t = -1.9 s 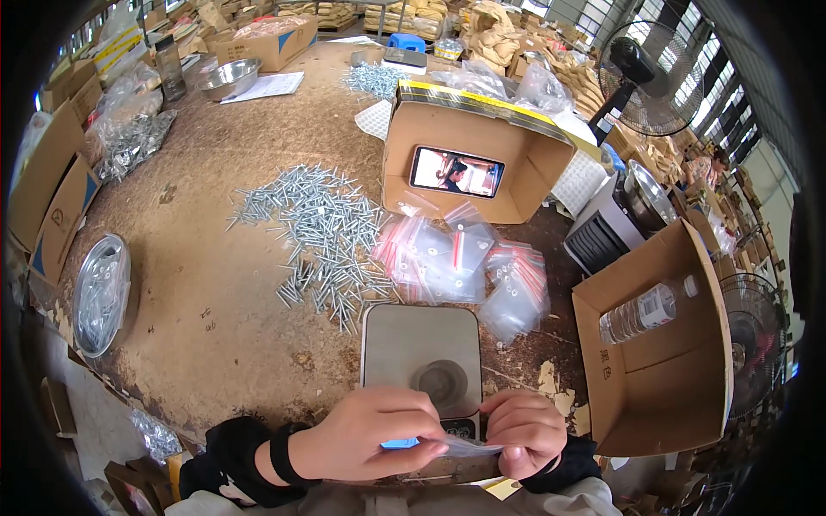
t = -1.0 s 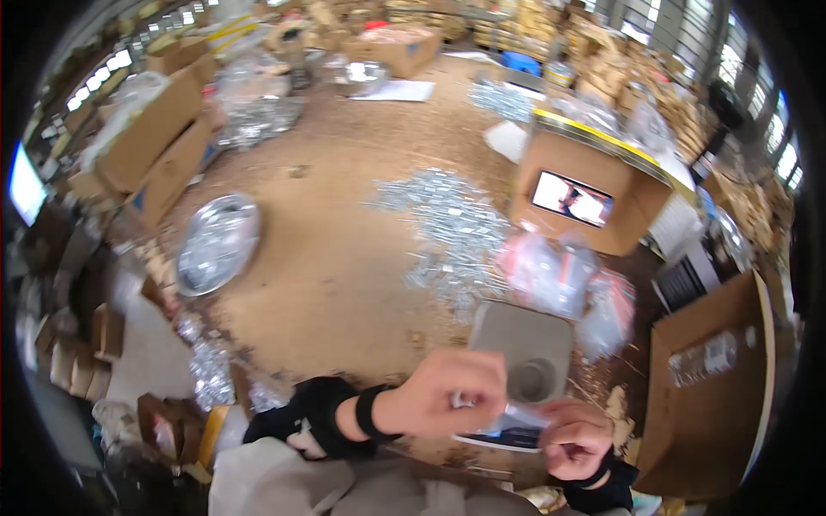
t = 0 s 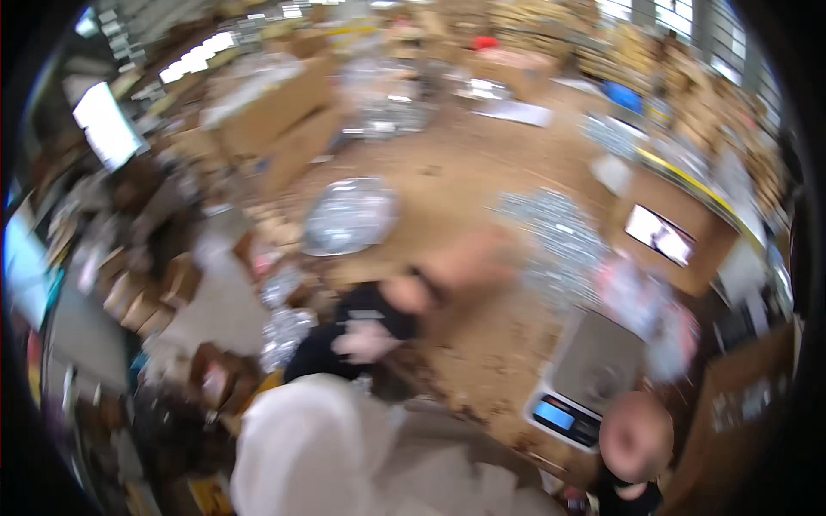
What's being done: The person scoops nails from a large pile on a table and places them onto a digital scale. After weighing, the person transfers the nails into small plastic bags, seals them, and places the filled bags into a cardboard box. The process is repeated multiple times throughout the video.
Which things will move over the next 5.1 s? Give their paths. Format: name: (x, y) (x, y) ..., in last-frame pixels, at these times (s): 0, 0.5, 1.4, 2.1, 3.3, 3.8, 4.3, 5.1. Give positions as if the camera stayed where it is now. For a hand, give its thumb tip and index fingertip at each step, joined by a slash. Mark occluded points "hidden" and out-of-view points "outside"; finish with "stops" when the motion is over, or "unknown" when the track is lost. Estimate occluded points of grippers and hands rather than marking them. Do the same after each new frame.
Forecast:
small clear zip bag: hidden hidden hidden hidden hidden hidden (696, 354) (670, 348)
handful of silver nails: hidden hidden (599, 304) (600, 385) stops
left hand: (511, 276)/(511, 244) (576, 288)/(568, 262) (610, 307)/(610, 302) (620, 354)/(621, 350) unknown
right hand: (607, 426)/(614, 423) (625, 411)/(626, 408) (588, 410)/(620, 359) (588, 408)/(638, 347) (507, 468)/(520, 423) unknown

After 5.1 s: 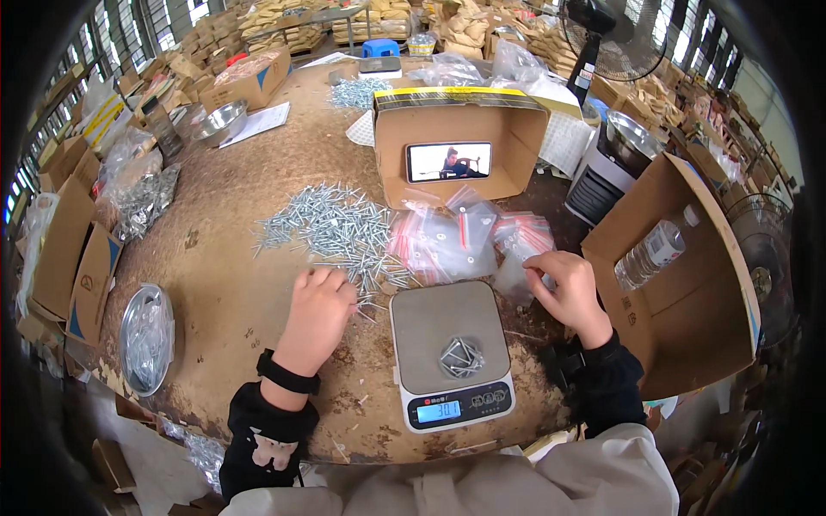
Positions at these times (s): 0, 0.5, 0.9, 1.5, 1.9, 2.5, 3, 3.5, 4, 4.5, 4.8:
small translucent plastic cup: (461, 357) (461, 357) (461, 357) (461, 357) (461, 357) (461, 357) (461, 357) (483, 375) (489, 388) (461, 343) (458, 345)
small clear zip bag: (514, 275) (519, 273) (523, 274) (503, 371) (485, 417) (486, 421) (417, 348) (448, 377) (462, 387) (438, 352) (488, 388)
handful of silver nails: (461, 357) (461, 357) (461, 357) (461, 357) (461, 357) (461, 357) (461, 357) (470, 375) (454, 395) (418, 371) (452, 415)
left hand: (352, 306)/(352, 302) (436, 340)/(440, 323) (428, 353)/(414, 293) (443, 399)/(443, 392) (473, 451)/(465, 432) (451, 414)/(453, 413) (435, 371)/(425, 337) (449, 392)/(460, 341) (467, 414)/(468, 387) (428, 383)/(444, 338) (460, 432)/(499, 362)
right hand: (533, 274)/(533, 269) (522, 288)/(531, 275) (533, 280)/(538, 279) (537, 390)/(523, 363) (488, 437)/(472, 425) (494, 445)/(498, 445) (472, 396)/(472, 320) (462, 410)/(467, 317) (486, 427)/(464, 324) (461, 381)/(464, 314) (467, 417)/(469, 403)

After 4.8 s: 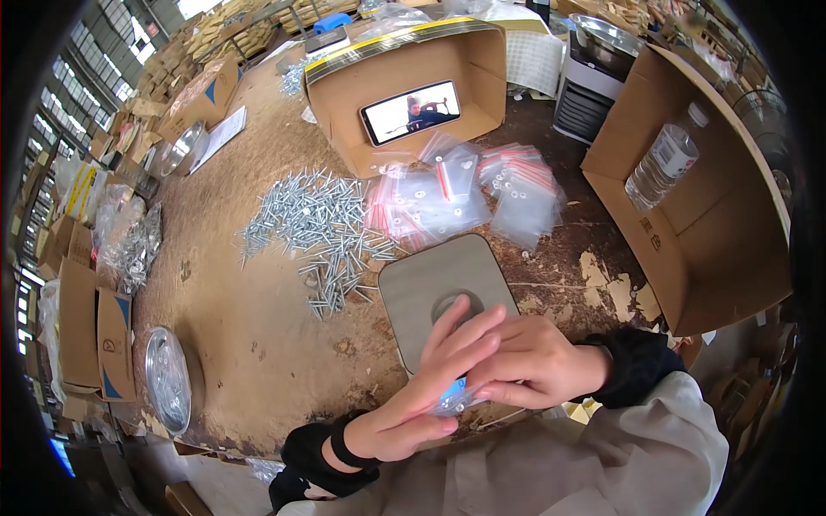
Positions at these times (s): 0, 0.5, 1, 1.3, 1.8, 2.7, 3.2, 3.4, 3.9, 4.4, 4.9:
small clear zip bag: (456, 399) (468, 394) (475, 404) (478, 404) (477, 399) (470, 378) (462, 391) (463, 389) (196, 375) (165, 363) (162, 377)
handful of silver nails: (454, 404) (465, 401) hidden hidden hidden hidden (461, 397) (458, 394) (209, 379) hidden hidden
left hand: (465, 425)/(499, 335) (445, 390)/(442, 388) (476, 408)/(471, 406) (479, 409)/(471, 405) (475, 404)/(471, 398) (459, 378)/(457, 375) (450, 395)/(442, 392) (427, 391)/(420, 388) (148, 377)/(161, 378) (164, 350)/(165, 353) (261, 211)/(241, 214)
right hand: (476, 400)/(476, 384) (501, 389)/(502, 386) (483, 407)/(488, 402) (483, 406)/(486, 400) (483, 402)/(489, 395) (492, 373)/(473, 370) (484, 395)/(492, 386) (489, 395)/(504, 384) (483, 405)/(501, 396) (473, 395)/(497, 383) (475, 398)/(492, 384)

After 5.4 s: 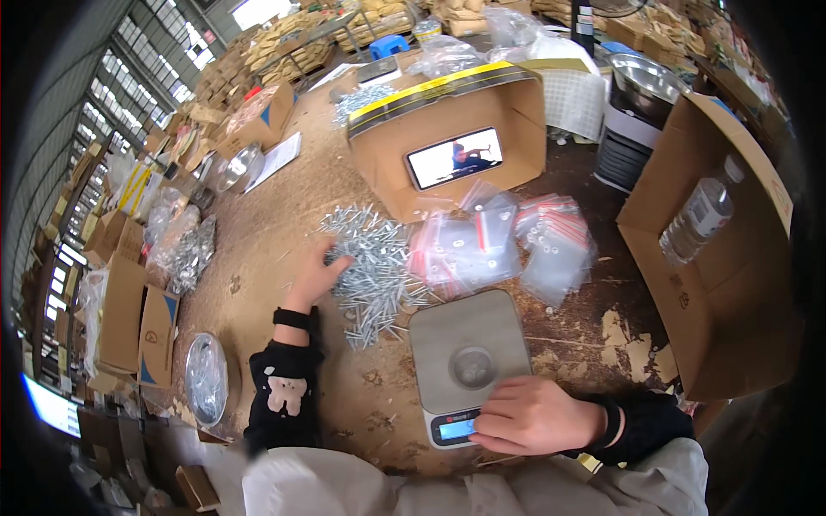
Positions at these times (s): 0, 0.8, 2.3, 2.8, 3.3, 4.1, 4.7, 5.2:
small clear zip bag: hidden (552, 272) (552, 272) (543, 275) (547, 265) (516, 457) (491, 462) (484, 467)
handful of silver nails: hidden (354, 296) (467, 367) stops
large pile of silver nails: (370, 267) (379, 280) (371, 285) stops
left hand: (351, 258)/(335, 243) (364, 311)/(356, 281) (456, 370)/(456, 357) (341, 298)/(338, 289) (358, 304)/(356, 294) (489, 456)/(491, 439) (498, 471)/(480, 454) (481, 443)/(472, 442)
right hand: (481, 438)/(495, 429) (487, 429)/(500, 422) (481, 387)/(471, 337) (550, 285)/(547, 266) (559, 270)/(564, 265) (557, 451)/(566, 445) (501, 462)/(488, 453) (503, 466)/(505, 471)

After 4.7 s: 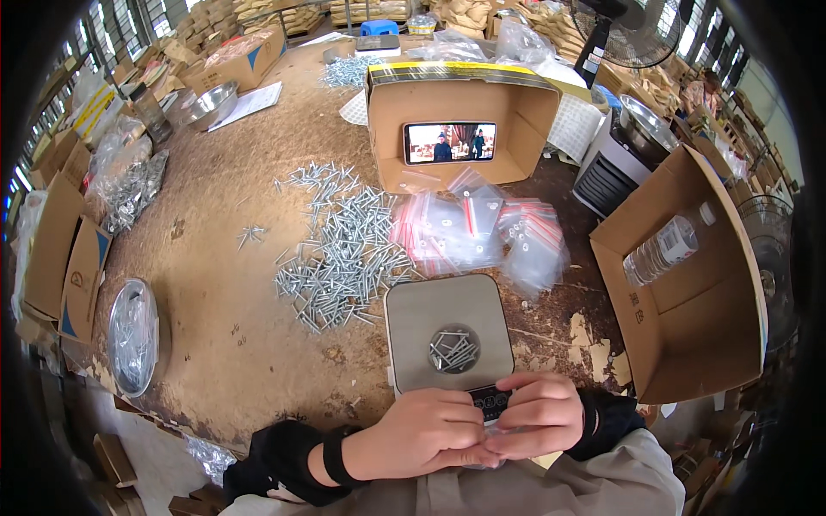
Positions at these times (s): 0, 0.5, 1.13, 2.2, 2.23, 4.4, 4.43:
small translucent plastic cup: (453, 350) (453, 350) (453, 350) (504, 384) (502, 387) (455, 333) (455, 333)
small clear zip bag: (490, 449) (483, 455) (432, 421) (464, 379) (467, 382) (481, 393) (480, 392)
handful of silver nails: (453, 351) (453, 351) (453, 351) (495, 379) (490, 381) hidden hidden
left hand: (495, 459)/(471, 442) (474, 430)/(462, 430) (465, 450)/(482, 378) (492, 398)/(487, 352) (496, 403)/(491, 358) (467, 392)/(463, 382) (468, 395)/(465, 385)
right hand: (497, 449)/(489, 439) (503, 452)/(504, 457) (464, 440)/(452, 425) (488, 396)/(486, 315) (487, 403)/(482, 320) (487, 395)/(491, 382) (486, 395)/(490, 381)

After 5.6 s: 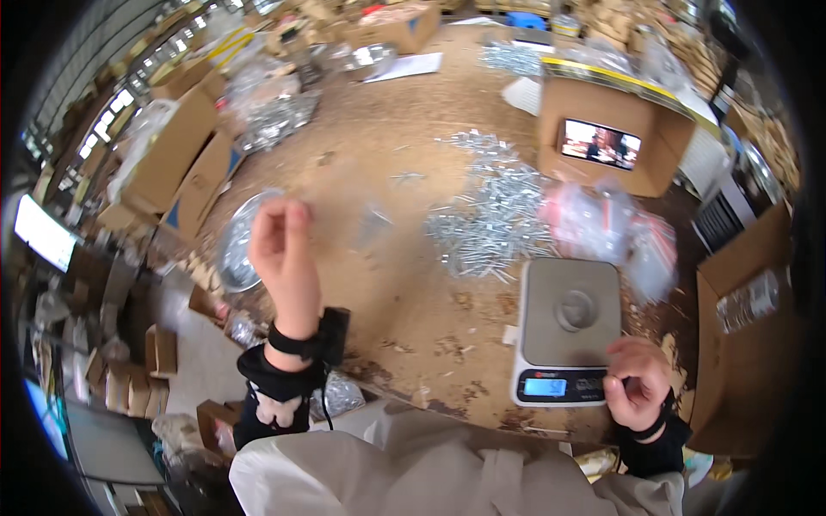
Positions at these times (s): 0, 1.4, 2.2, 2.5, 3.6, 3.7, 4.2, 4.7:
round steel bowl: (245, 240) (241, 330) (311, 408) (295, 411) (194, 324) (202, 321) (191, 256) (258, 236)
small clear zip bag: (355, 222) (250, 318) hidden hidden hidden hidden hidden hidden
left hand: (295, 205)/(303, 213) (210, 366)/(217, 367) (287, 411)/(284, 414) (271, 407)/(271, 410) (171, 345)/(176, 346) (174, 327)/(179, 331) (154, 282)/(157, 275) (209, 237)/(209, 236)
right hand: (600, 378)/(615, 376) (633, 342)/(635, 340) (638, 344)/(640, 341) (656, 337)/(655, 335) (639, 345)/(640, 340) (634, 347)/(636, 344) (601, 355)/(611, 348) (568, 345)/(576, 285)

